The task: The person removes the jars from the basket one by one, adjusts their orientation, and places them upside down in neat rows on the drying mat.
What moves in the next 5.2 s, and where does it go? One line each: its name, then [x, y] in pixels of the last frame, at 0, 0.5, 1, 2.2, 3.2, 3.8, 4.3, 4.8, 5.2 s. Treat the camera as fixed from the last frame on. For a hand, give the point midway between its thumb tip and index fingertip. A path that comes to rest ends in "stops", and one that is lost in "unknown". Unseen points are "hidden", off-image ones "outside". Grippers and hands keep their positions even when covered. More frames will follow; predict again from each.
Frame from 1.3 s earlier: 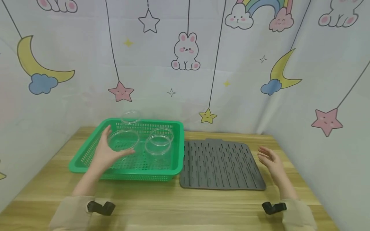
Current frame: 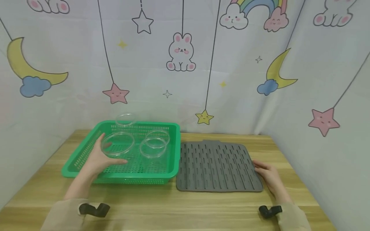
wide clear plastic jar: [121, 154] [122, 154] [118, 149] [134, 120] [159, 125] [167, 126] [171, 124] [182, 122] [187, 119]
left hand: [113, 145] [116, 150] [114, 144] [135, 121] [171, 125] [177, 129] [180, 132] [159, 118] [149, 116]
right hand: [250, 162] [249, 163] [250, 162] [251, 157] [212, 119] [188, 122] [190, 123] [202, 122] [207, 122]

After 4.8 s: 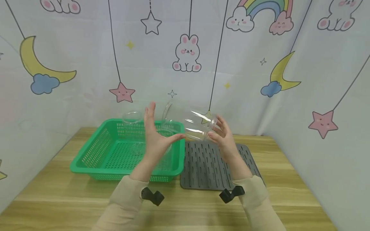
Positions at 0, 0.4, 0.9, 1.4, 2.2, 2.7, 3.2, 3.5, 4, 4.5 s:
wide clear plastic jar: [189, 122] [193, 119] [194, 119] [200, 124] [211, 131] [215, 131] [223, 128] [229, 131] [234, 138] [240, 144]
left hand: [167, 117] [157, 116] [170, 120] [177, 121] [192, 127] [196, 128] [209, 124] [218, 124] [226, 130] [233, 135]
right hand: [208, 123] [213, 123] [212, 123] [216, 128] [229, 131] [245, 137] [256, 155] [254, 160] [255, 165] [255, 165]

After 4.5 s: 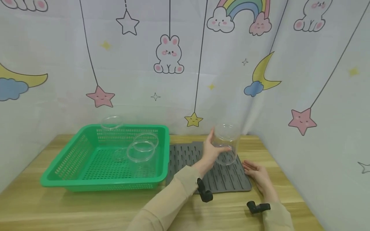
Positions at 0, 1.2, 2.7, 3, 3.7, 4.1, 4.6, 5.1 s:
left hand: [218, 136] [222, 137] [178, 112] [153, 104] [100, 109] [102, 119] [109, 127] [113, 128]

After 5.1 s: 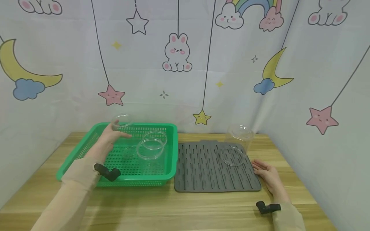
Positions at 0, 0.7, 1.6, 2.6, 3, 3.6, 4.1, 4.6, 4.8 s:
tall narrow clear plastic jar: [125, 137] [121, 133] [132, 122] [155, 131] [157, 131] [170, 124] [177, 124] [172, 123] [172, 124]
left hand: [123, 127] [119, 124] [131, 118] [170, 128] [173, 130] [170, 124] [141, 113] [141, 116] [145, 118]
right hand: [250, 164] [250, 161] [253, 139] [189, 127] [182, 128] [191, 127] [200, 127] [197, 126] [196, 128]

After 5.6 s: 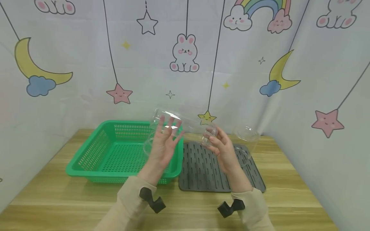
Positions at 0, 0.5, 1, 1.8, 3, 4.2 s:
tall narrow clear plastic jar: [184, 126] [190, 127] [191, 127] [206, 132] [212, 139] [211, 138]
left hand: [165, 119] [172, 120] [179, 120] [202, 127] [209, 131] [209, 128]
right hand: [207, 129] [221, 134] [255, 135] [258, 151] [254, 164] [254, 165]

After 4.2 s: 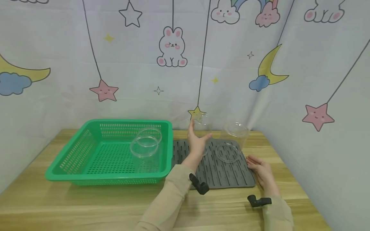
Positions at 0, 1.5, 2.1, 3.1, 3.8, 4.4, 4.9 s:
left hand: [198, 125] [198, 119] [193, 113] [141, 118] [134, 136] [137, 143] [140, 146]

